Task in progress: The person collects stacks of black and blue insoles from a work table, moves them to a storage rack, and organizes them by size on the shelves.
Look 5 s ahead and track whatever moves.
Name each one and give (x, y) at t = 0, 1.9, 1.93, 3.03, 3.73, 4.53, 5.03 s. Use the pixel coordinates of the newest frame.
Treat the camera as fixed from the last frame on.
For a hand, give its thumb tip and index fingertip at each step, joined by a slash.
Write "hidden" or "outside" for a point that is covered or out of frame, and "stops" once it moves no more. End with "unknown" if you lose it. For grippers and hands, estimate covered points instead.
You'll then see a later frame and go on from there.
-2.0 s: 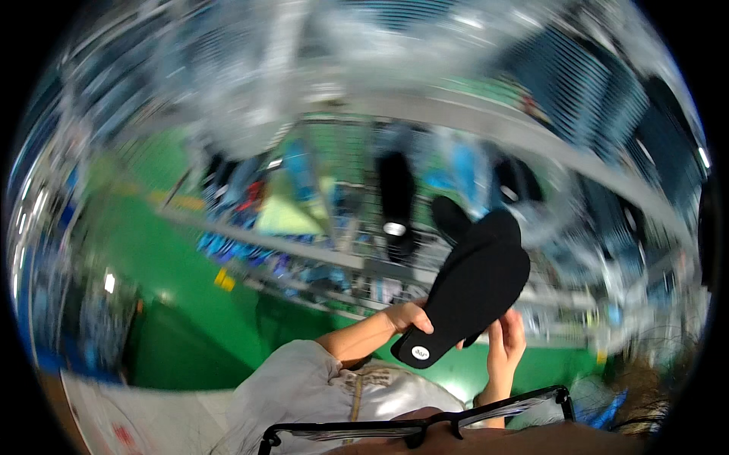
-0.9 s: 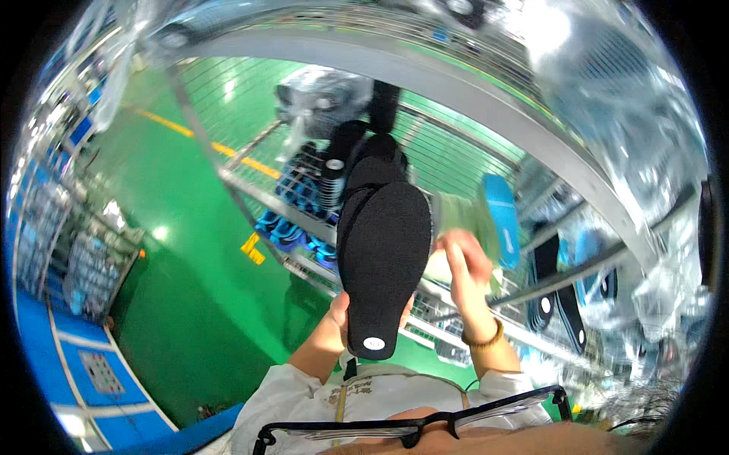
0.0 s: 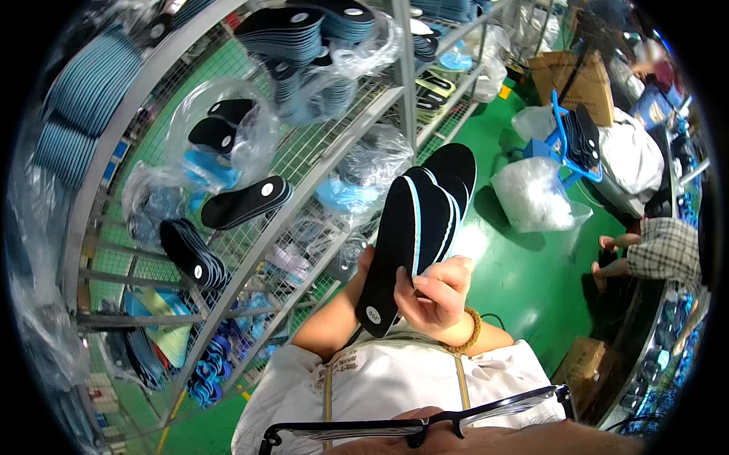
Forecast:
bunch of black insoles: (408, 237) (336, 198) (337, 199) (255, 264) (252, 280) (356, 234) (381, 252)
black insole with size sticker: hidden (407, 198) (409, 201) hidden outside hidden hidden
left hand: (370, 247)/(430, 226) (302, 231)/(346, 204) (308, 233)/(351, 206) (267, 294)/(277, 265) (262, 301)/(278, 267) (310, 261)/(386, 246) (330, 256)/(403, 242)
right hand: (405, 274)/(419, 284) (433, 213)/(440, 195) (435, 213)/(442, 195) unknown

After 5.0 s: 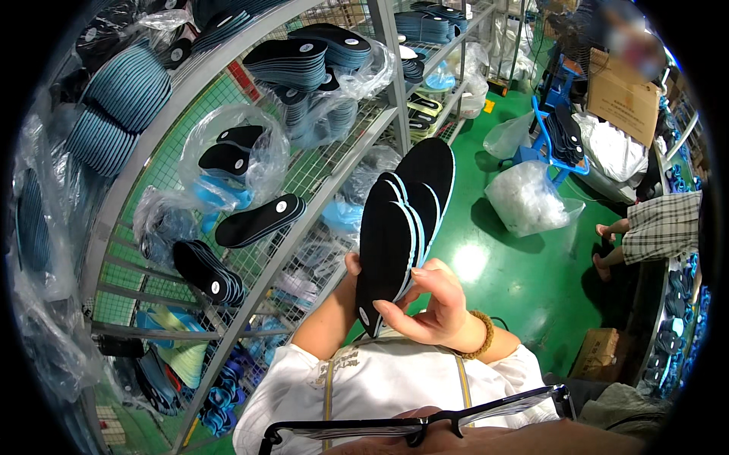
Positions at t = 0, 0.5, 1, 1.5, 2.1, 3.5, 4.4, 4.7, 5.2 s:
bunch of black insoles: (396, 237) (372, 226) (356, 206) (332, 208) (409, 215) (354, 196) (299, 250) (249, 322) (212, 347)
black insole with size sticker: hidden hidden (366, 216) (406, 198) hidden hidden hidden hidden hidden
black insole with size sticker: hidden hidden hidden hidden hidden hidden hidden (277, 292) (201, 261)
left hand: (351, 249)/(412, 236) (329, 268)/(386, 231) (334, 233)/(374, 220) (312, 235)/(356, 211) (397, 262)/(405, 233) (381, 258)/(361, 223) (332, 283)/(309, 265) (276, 342)/(269, 325) (223, 382)/(236, 352)
right hand: (381, 303)/(409, 274) (379, 290)/(397, 266) (382, 243)/(391, 222) (429, 209)/(430, 189) (428, 223)/(428, 206) (373, 231)/(392, 160) (332, 251)/(330, 223) (271, 271)/(262, 256) (196, 247)/(196, 237)

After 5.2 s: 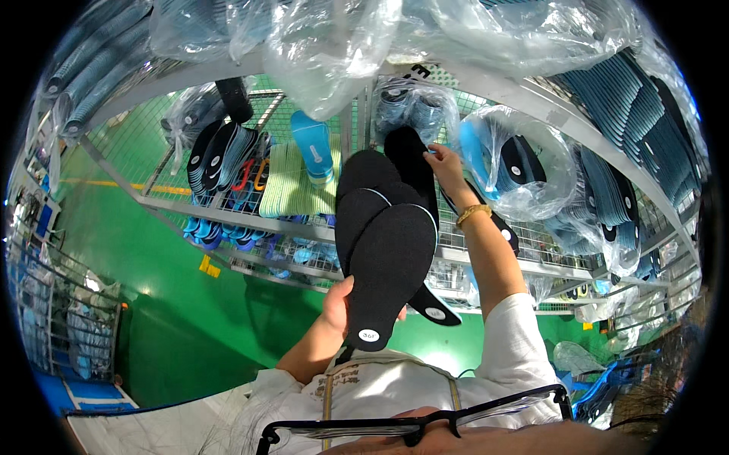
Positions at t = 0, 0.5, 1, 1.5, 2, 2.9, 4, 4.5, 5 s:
bunch of black insoles: (385, 248) (462, 249) (570, 310) (569, 309) (497, 273) (230, 200) (257, 219) (268, 213) (215, 231)
black insole with size sticker: hidden hidden hidden hidden hidden (354, 234) (364, 219) (327, 227) outside
left hand: (346, 278)/(396, 278) (415, 248)/(463, 260) (543, 345)/(552, 328) (541, 355)/(555, 322) (490, 336)/(487, 296) (215, 223)/(250, 220) (217, 225)/(249, 224) (241, 231)/(270, 224) (204, 254)/(226, 245)
right hand: (421, 154)/(425, 147) (513, 209)/(507, 200) (549, 347)/(576, 337) (549, 343)/(571, 324) (499, 315)/(522, 270) (333, 251)/(360, 221) (372, 221)/(384, 204) (323, 223)/(330, 213) unknown

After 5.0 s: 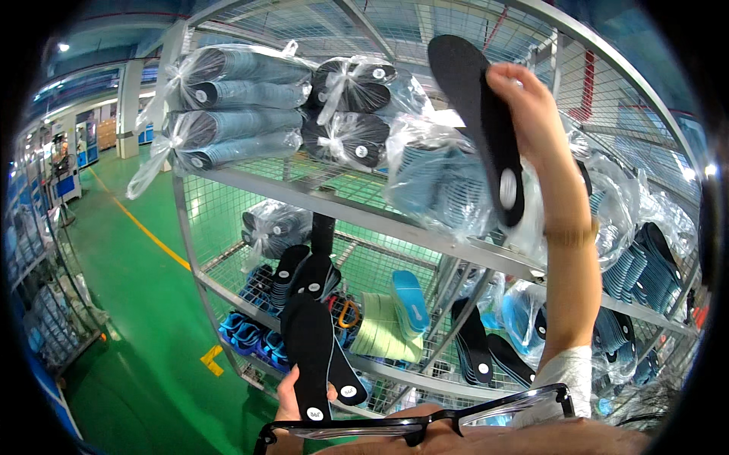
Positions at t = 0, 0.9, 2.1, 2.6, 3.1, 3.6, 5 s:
bunch of black insoles: (312, 350) (241, 316) (240, 324) (245, 320) (353, 344) (518, 408) (576, 419)
black insole with size sticker: (483, 123) (487, 153) stops
pair of black insoles: hidden (323, 264) (297, 237) (367, 171) (351, 189) stops
left hand: (292, 366)/(320, 366) (223, 342)/(269, 321) (224, 339)/(262, 331) (214, 358)/(277, 344) (306, 352)/(367, 371) (480, 395)/(498, 421) (551, 441)/(556, 434)
right hand: (494, 88)/(491, 78) (334, 287)/(326, 262) (308, 205)/(317, 198) (371, 154)/(379, 149) (391, 356)/(401, 343) (504, 426)/(527, 420) (567, 439)/(589, 426)

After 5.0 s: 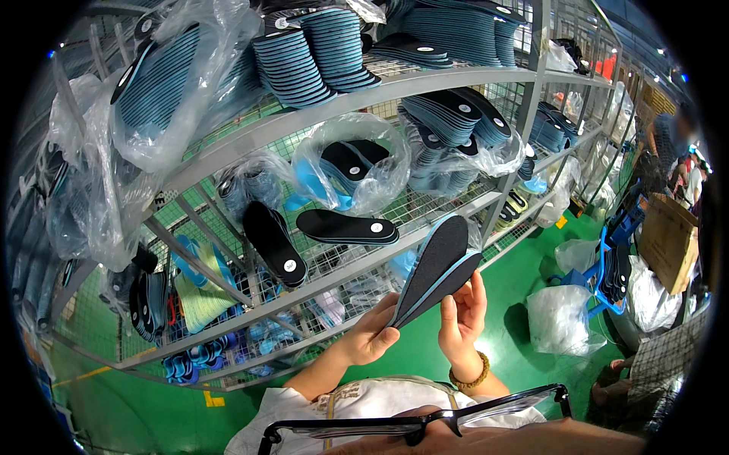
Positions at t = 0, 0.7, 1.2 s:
bunch of black insoles: (435, 273) (277, 276) (204, 302)
black insole with size sticker: (442, 289) (307, 284) outside
left hand: (394, 334)/(417, 305) (303, 322)/(307, 303) (231, 324)/(253, 320)
right hand: (444, 301)/(473, 270) (319, 309)/(319, 292) outside

